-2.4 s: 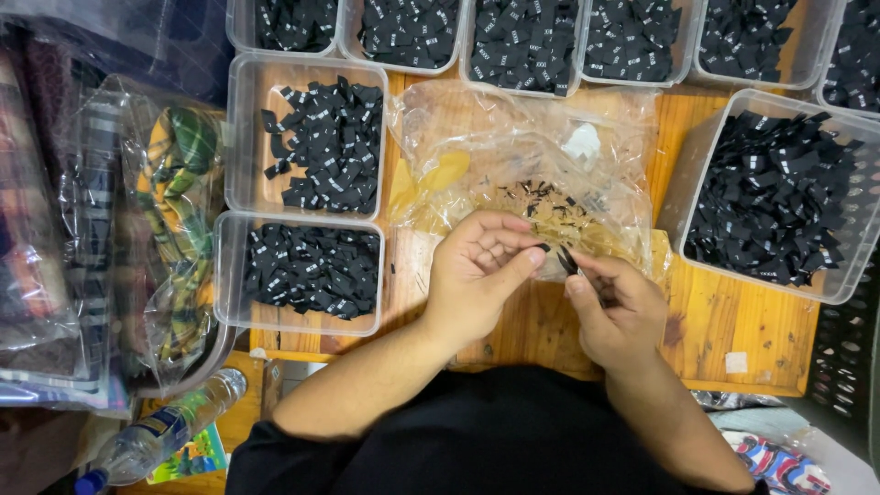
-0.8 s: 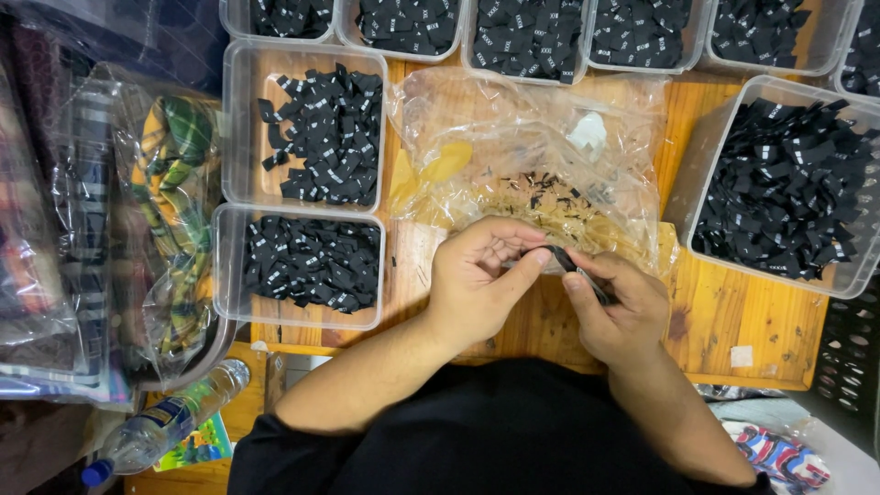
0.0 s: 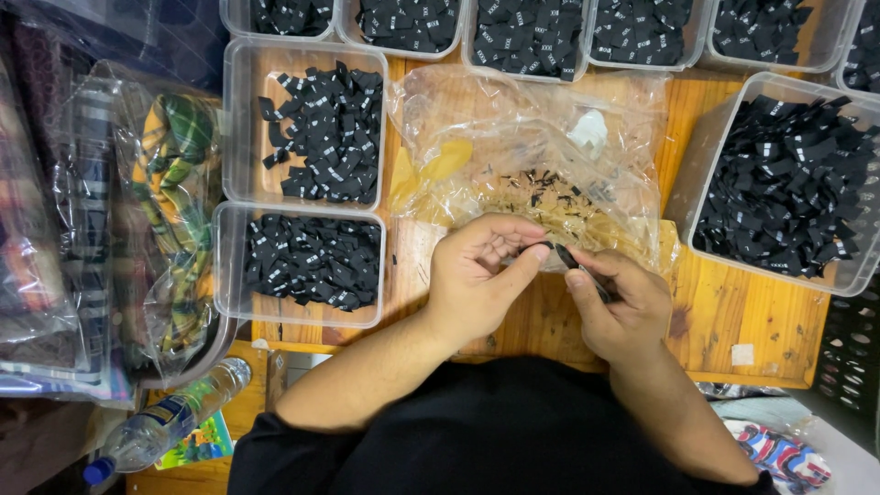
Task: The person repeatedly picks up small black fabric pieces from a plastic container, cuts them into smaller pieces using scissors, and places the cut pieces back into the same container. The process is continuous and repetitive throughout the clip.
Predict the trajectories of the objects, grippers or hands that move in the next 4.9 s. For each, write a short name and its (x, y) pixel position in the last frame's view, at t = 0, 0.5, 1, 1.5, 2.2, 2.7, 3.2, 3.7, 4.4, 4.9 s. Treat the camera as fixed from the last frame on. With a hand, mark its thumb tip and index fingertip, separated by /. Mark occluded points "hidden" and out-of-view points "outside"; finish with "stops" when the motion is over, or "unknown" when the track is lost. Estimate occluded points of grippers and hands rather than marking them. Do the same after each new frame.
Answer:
small black thread snips: (582, 271) (581, 271) (579, 273) (579, 274) (584, 273) (584, 267) (585, 263) (577, 273) (578, 279) (602, 284)
small black fabric label: (546, 245) (549, 246) (550, 249) (549, 251) (550, 253) (545, 241) (534, 247) (523, 254) (516, 222) (540, 234)
left hand: (545, 251)/(541, 227) (548, 247)/(552, 235) (547, 246)/(551, 237) (545, 252)/(552, 245) (543, 250)/(549, 243) (536, 237)/(547, 224) (525, 235)/(537, 238) (548, 249)/(551, 245) (512, 222)/(527, 210) (518, 237)/(535, 213)
right hand: (572, 264)/(574, 253) (567, 263)/(569, 252) (565, 267)/(567, 256) (564, 269)/(567, 256) (570, 264)/(568, 253) (575, 264)/(578, 246) (566, 255)/(586, 235) (544, 267)/(565, 239) (536, 286)/(578, 236) (564, 255)/(558, 244)

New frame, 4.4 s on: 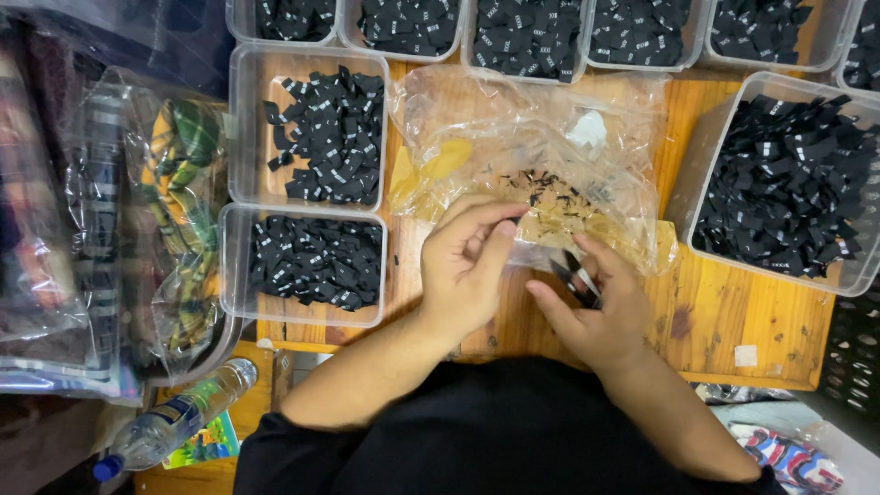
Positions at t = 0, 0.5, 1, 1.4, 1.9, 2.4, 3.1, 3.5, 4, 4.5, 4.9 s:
small black thread snips: (579, 278) (602, 282) (606, 274) (663, 278) (820, 60) (815, 56) outside (877, 200) (825, 211) (853, 213) (852, 192)
small black fabric label: (516, 220) (540, 233) (558, 245) (601, 241) hidden hidden hidden hidden hidden hidden hidden
left hand: (512, 220)/(526, 208) (518, 236)/(534, 211) (541, 248)/(561, 222) (530, 250)/(538, 223) (539, 253)/(551, 239) (537, 261)/(548, 243) (565, 267)/(567, 230) (566, 255)/(571, 240) (558, 260)/(561, 257) (552, 297)/(556, 294) (543, 307)/(551, 302)
right hand: (537, 284)/(579, 234) (564, 253)/(558, 243) (561, 260)/(566, 255) (611, 265)/(615, 260) (778, 66)/(779, 57) (791, 58)/(781, 38) (859, 186)/(864, 163) (851, 183)/(851, 165) (806, 197)/(807, 181) (810, 189)/(813, 200) (816, 182)/(820, 169)

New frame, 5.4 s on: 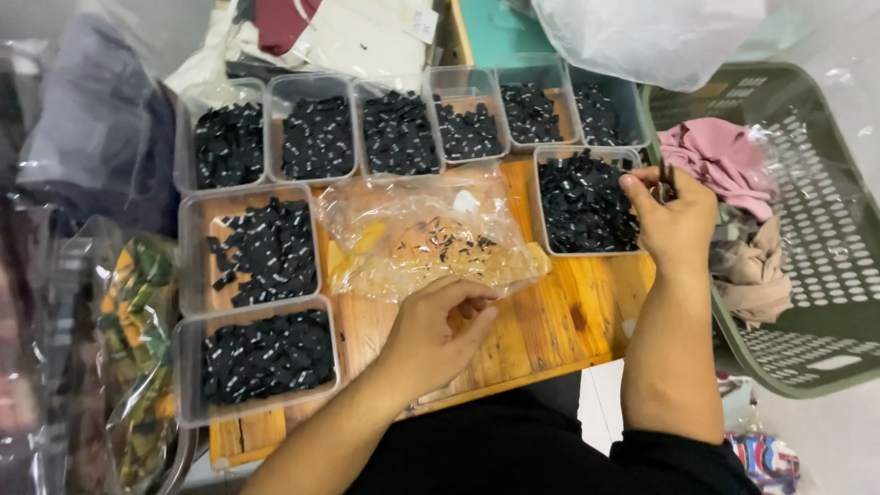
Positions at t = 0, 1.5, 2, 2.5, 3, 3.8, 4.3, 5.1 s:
small black thread snips: (663, 184) (540, 270) (541, 264) (544, 263) (543, 263) (538, 270) (529, 278) (519, 270)
left hand: (491, 314)/(499, 300) (473, 274)/(484, 269) (482, 281)/(484, 267) (476, 276)/(478, 273) (464, 272)/(464, 252) (476, 275)/(475, 264) (478, 276)/(478, 270) (471, 271)/(470, 261)
right hand: (629, 179)/(636, 176) (500, 278)/(499, 277) (504, 270)/(504, 272) (509, 272)/(506, 269) (511, 271)/(506, 269) (497, 279)/(497, 276) (494, 284)/(494, 282) (497, 284)/(489, 276)

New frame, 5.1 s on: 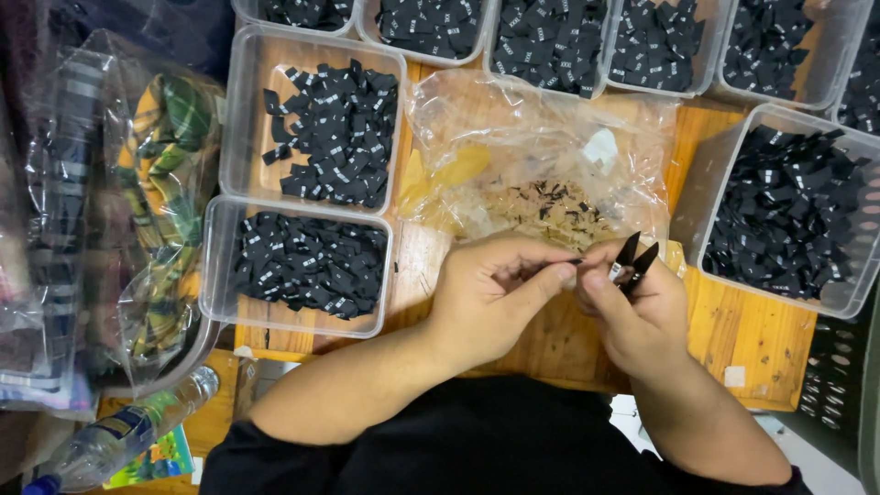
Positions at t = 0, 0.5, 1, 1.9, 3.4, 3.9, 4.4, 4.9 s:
small black thread snips: (627, 268) (635, 264) (627, 265) (585, 271) stops
small black fabric label: (573, 263) (576, 270) (577, 259) (552, 247) (560, 257) stops
left hand: (570, 263)/(575, 250) (566, 251)/(573, 246) (577, 262)/(580, 243) (549, 245)/(554, 240) (557, 252)/(561, 249) stops
right hand: (590, 275)/(581, 257) (589, 266)/(586, 268) (580, 266)/(578, 261) (587, 284)/(585, 256) (572, 275)/(583, 257) stops

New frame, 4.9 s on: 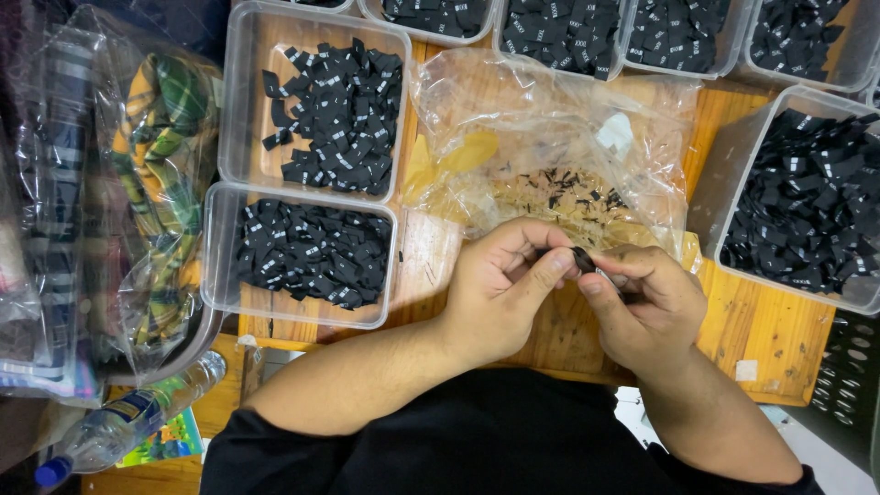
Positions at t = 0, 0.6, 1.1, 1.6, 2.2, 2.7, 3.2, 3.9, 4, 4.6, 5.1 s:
small black thread snips: (595, 269) (595, 269) (595, 270) (595, 270) (589, 265) (578, 256) (579, 254) stops

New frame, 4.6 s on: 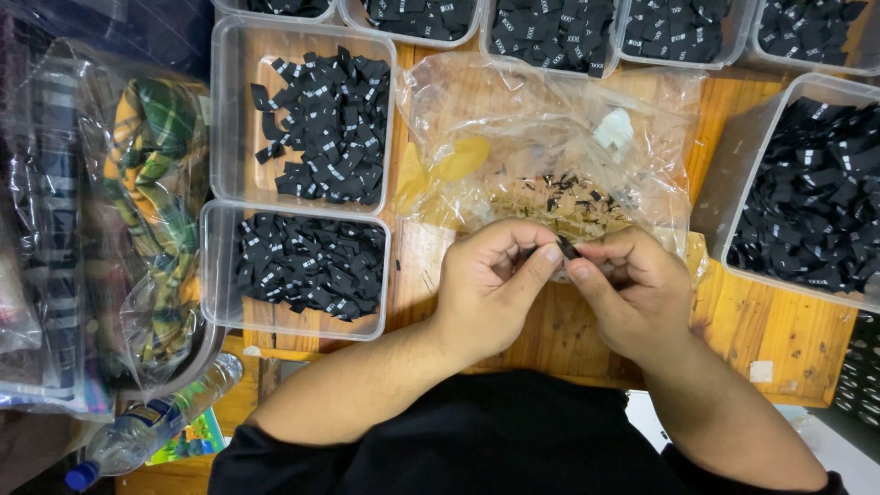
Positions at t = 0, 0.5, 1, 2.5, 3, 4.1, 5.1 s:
small black thread snips: (575, 253) (574, 247) (573, 252) (589, 239) (587, 239) (590, 265) (586, 266)
left hand: (556, 244)/(562, 247) (557, 242)/(562, 242) (556, 241)/(560, 241) (529, 235)/(557, 221) (553, 239)/(561, 219) (558, 249)/(563, 246) (557, 251)/(563, 247)
right hand: (575, 257)/(579, 247) (579, 251)/(582, 242) (574, 257)/(581, 245) (597, 252)/(600, 236) (595, 252)/(599, 234) (574, 263)/(583, 248) (573, 264)/(581, 251)

